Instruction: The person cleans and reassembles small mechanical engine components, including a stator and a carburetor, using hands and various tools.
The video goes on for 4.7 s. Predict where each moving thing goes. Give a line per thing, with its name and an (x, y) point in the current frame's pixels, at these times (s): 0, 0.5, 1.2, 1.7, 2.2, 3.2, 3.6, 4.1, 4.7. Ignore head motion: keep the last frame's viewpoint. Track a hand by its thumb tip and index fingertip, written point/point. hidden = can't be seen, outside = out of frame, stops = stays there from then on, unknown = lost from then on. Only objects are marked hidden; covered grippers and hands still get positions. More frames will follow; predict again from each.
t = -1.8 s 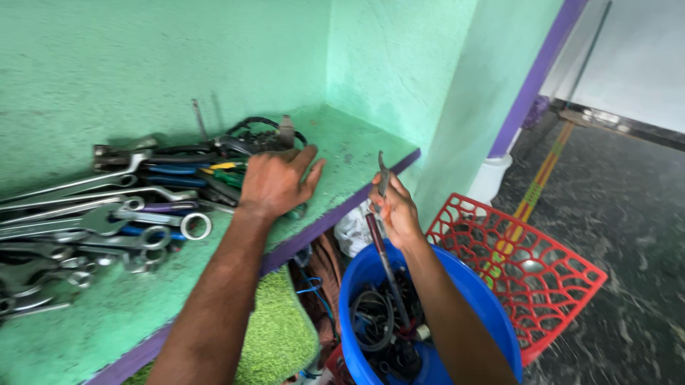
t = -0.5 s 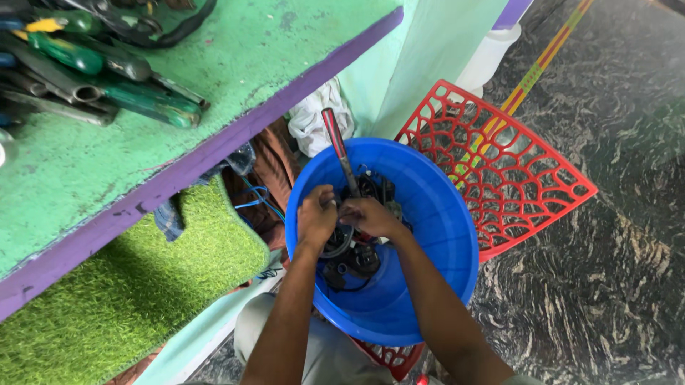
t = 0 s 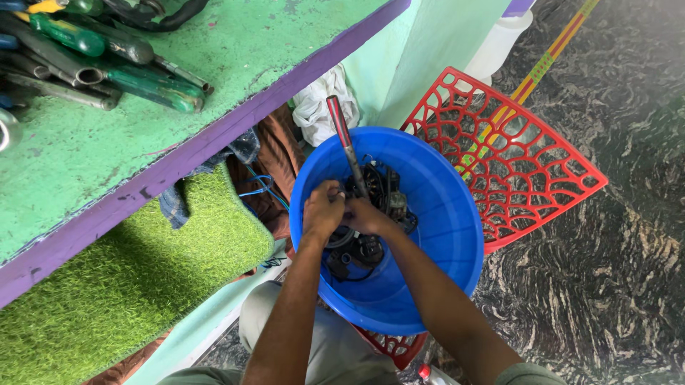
curved silver brake shoe with brown lining: outside outside outside outside outside outside outside outside (307, 60)
left hand: (341, 195)/(336, 183) (341, 193)/(335, 183) (350, 177)/(351, 159) outside outside outside (153, 2)/outside outside (217, 73)/(251, 22)
right hand: (339, 222)/(337, 214) (344, 211)/(339, 203) (359, 164)/(345, 171) (236, 16)/(231, 14) outside outside outside outside (325, 59)/(317, 30)

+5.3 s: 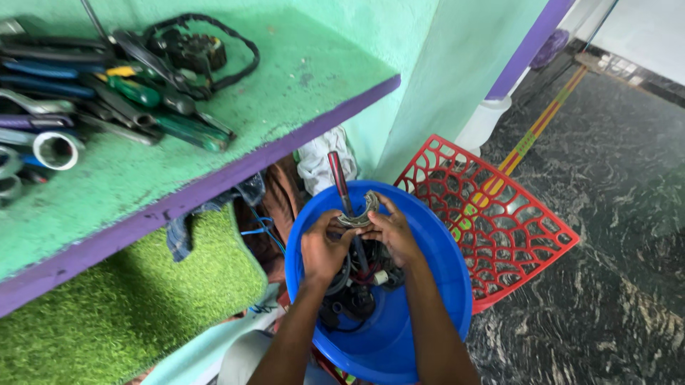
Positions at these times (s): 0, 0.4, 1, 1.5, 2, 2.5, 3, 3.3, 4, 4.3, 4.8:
curved silver brake shoe with brown lining: (362, 215) (375, 218) (351, 234) hidden hidden hidden hidden hidden hidden hidden hidden
copper-wound stator with black cable: (198, 53) (198, 53) (198, 53) (198, 53) (198, 53) (198, 53) (198, 53) (198, 53) (230, 70) (223, 55) (239, 47)
left hand: (355, 230)/(341, 212) (333, 222)/(336, 214) (331, 233)/(330, 219) (336, 234)/(333, 222) (335, 236)/(332, 224) (341, 233)/(338, 217) (287, 191)/(298, 172) (171, 99)/(167, 58) (152, 59)/(143, 33) (157, 63)/(140, 34) (151, 57)/(139, 23)
right hand: (371, 212)/(371, 194) (378, 218)/(383, 201) (345, 233)/(347, 220) (345, 247)/(341, 226) (357, 230)/(349, 216) (362, 220)/(358, 211) (327, 220)/(324, 204) (279, 152)/(268, 128) (224, 85)/(198, 50) (221, 73)/(208, 31) (234, 49)/(224, 27)

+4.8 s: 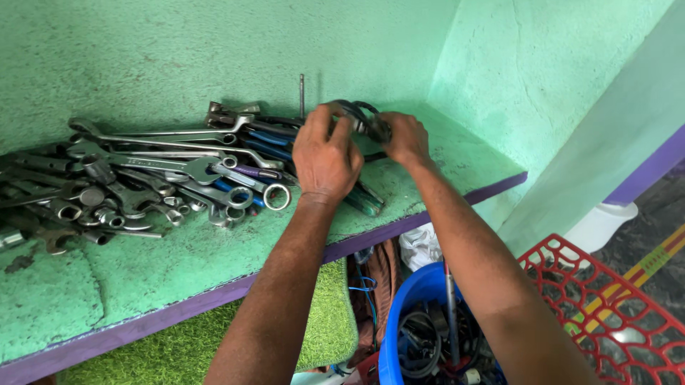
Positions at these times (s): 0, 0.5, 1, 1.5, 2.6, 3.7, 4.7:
copper-wound stator with black cable: (375, 128) (407, 118) (476, 96) (526, 103) (471, 250) (484, 259) (462, 266)
left hand: (346, 142)/(349, 122) (343, 144)/(348, 126) (346, 145)/(350, 128) (366, 146)/(375, 130) (493, 268)/(480, 240) (445, 259)/(453, 241) (455, 269)/(439, 250)
right hand: (378, 133)/(375, 117) (429, 111)/(430, 110) (512, 109)/(496, 106) (590, 77)/(570, 89) (486, 246)/(475, 231) (519, 250)/(493, 236) (474, 276)/(491, 256)

